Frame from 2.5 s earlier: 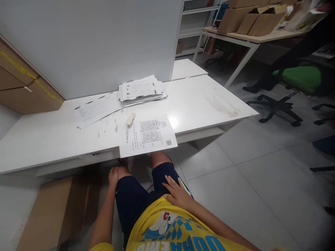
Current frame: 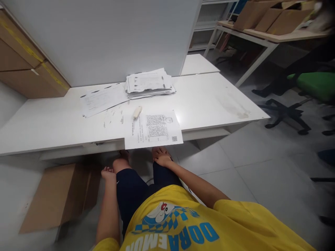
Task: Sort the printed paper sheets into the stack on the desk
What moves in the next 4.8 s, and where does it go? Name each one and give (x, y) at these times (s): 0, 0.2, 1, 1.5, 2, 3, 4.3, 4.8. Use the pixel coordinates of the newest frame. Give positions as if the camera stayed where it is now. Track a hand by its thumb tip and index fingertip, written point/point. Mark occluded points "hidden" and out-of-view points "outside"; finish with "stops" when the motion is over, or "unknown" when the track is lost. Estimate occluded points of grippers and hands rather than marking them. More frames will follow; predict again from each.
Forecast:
printed form sheet with tables: (104, 99) (104, 99) (102, 104) (111, 113) (107, 113) (163, 145) (219, 153) (204, 143)
left hand: (111, 162)/(111, 159) (96, 168)/(94, 163) (99, 114)/(99, 118) (114, 124)/(114, 126) (111, 123)/(111, 127) (148, 161)/(150, 159) (138, 129)/(132, 120) (135, 128)/(136, 118)
right hand: (154, 163)/(155, 158) (150, 176)/(150, 174) (151, 188)/(152, 190) (150, 187)/(149, 188) (150, 189)/(147, 190) (156, 163)/(151, 158) (208, 158)/(209, 152) (202, 147)/(198, 143)

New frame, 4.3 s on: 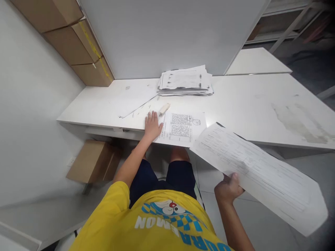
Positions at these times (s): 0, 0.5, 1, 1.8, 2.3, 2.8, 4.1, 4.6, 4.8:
printed sheet with portrait and QR code: (179, 128) (176, 124) (178, 125) (188, 64) (187, 79) stops
printed form sheet with tables: (251, 171) (234, 155) (246, 137) (263, 111) (243, 118) (220, 126) (183, 139) (189, 142) (188, 136)
left hand: (161, 123)/(157, 113) (158, 121)/(161, 111) (165, 135)/(174, 130) (186, 57)/(185, 57) (183, 58)/(180, 55) (159, 113)/(157, 104) (156, 116)/(159, 113) (155, 114)/(158, 115) (154, 114)/(159, 116)
right hand: (234, 173)/(238, 166) (229, 158)/(226, 153) unknown

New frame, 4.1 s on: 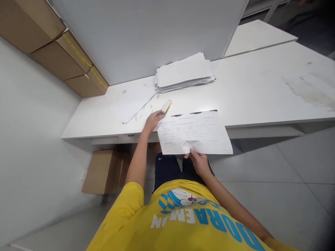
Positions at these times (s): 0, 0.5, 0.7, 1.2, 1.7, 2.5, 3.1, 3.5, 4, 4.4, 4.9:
printed form sheet with tables: (194, 134) (202, 136) (198, 130) (192, 135) (192, 133) (202, 128) (228, 92) outside (176, 75) (179, 77) (179, 75)
left hand: (161, 115)/(162, 112) (159, 114)/(162, 114) (158, 113)/(163, 115) (159, 113)/(162, 115) (164, 117)/(166, 109) (167, 120)/(171, 113) (160, 113)/(162, 105) (161, 115)/(163, 113) (159, 115)/(161, 113) stops
right hand: (190, 149)/(188, 154) (188, 147)/(185, 154) (187, 146)/(184, 154) (184, 148)/(181, 154) (183, 146)/(181, 151) (203, 140)/(200, 146) (218, 96)/(222, 104) (217, 68)/(219, 80) (181, 86)/(182, 82) (181, 85)/(181, 84) (183, 82)/(178, 86)

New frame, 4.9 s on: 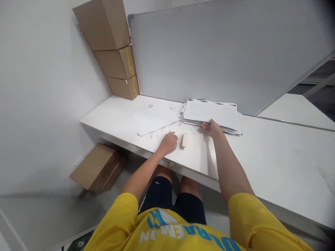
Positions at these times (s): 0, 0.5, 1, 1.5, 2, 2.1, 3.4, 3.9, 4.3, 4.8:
white sheet with faint print and black edge marks: (154, 119) (154, 119) (156, 119) (156, 119) (152, 124) (152, 124) (165, 151) (190, 172) (194, 167) (198, 169)
left hand: (175, 141)/(178, 141) (163, 135)/(162, 128) (151, 131)/(151, 128) (148, 129)/(148, 130) (142, 137)/(138, 140) (141, 138)/(137, 140) (164, 131)/(158, 137) (173, 139)/(167, 142) (178, 139)/(180, 134) (183, 151)/(192, 145)
right hand: (211, 119)/(205, 122) (220, 139)/(209, 143) (221, 138)/(210, 142) (216, 139)/(209, 143) (214, 139)/(208, 143) (214, 139)/(208, 143) (221, 142)/(205, 138) (227, 185)/(223, 174) (222, 177)/(222, 168) (227, 185)/(227, 175)

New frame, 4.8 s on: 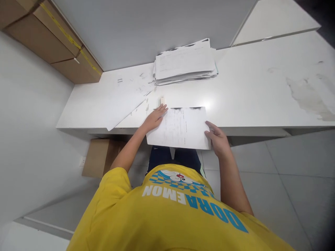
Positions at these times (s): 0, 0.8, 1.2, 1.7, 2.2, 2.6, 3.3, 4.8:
white sheet with faint print and black edge marks: (178, 128) (178, 117) (177, 63) (176, 62) (180, 64) stops
white sheet with faint print and black edge marks: (126, 107) (126, 107) (126, 107) (126, 107) (126, 107) (122, 110) (140, 121) (180, 129)
left hand: (163, 117)/(169, 108) (150, 106)/(153, 103) (154, 107)/(157, 108) (151, 108)/(154, 107) (154, 112)/(152, 102) (129, 116)/(126, 110) (117, 134)/(117, 129) (150, 153)/(145, 147)
right hand: (204, 130)/(205, 122) (222, 109)/(218, 104) (213, 65)/(213, 60) (203, 60)/(207, 55) (208, 102)/(211, 96) (202, 120)/(210, 109) (199, 116)/(203, 109) (202, 116)/(200, 112)

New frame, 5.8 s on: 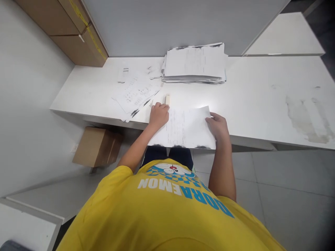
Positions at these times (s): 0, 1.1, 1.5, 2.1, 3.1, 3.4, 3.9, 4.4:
white sheet with faint print and black edge marks: (182, 127) (190, 122) (197, 65) (190, 64) stops
small printed paper sheet: (138, 93) (138, 93) (138, 93) (138, 93) (138, 93) (139, 100) (132, 105) (162, 123)
left hand: (166, 112)/(171, 110) (148, 100)/(151, 100) (148, 100)/(152, 101) (148, 101)/(152, 102) (154, 100)/(155, 101) (158, 107)/(155, 98) (132, 111)/(132, 112) (159, 136)/(164, 136)
right hand: (206, 120)/(205, 115) (218, 107)/(217, 104) (225, 57)/(223, 56) (210, 63)/(215, 55) (220, 110)/(218, 106) (189, 135)/(185, 133) (186, 144)/(184, 143) (179, 128)/(181, 123)

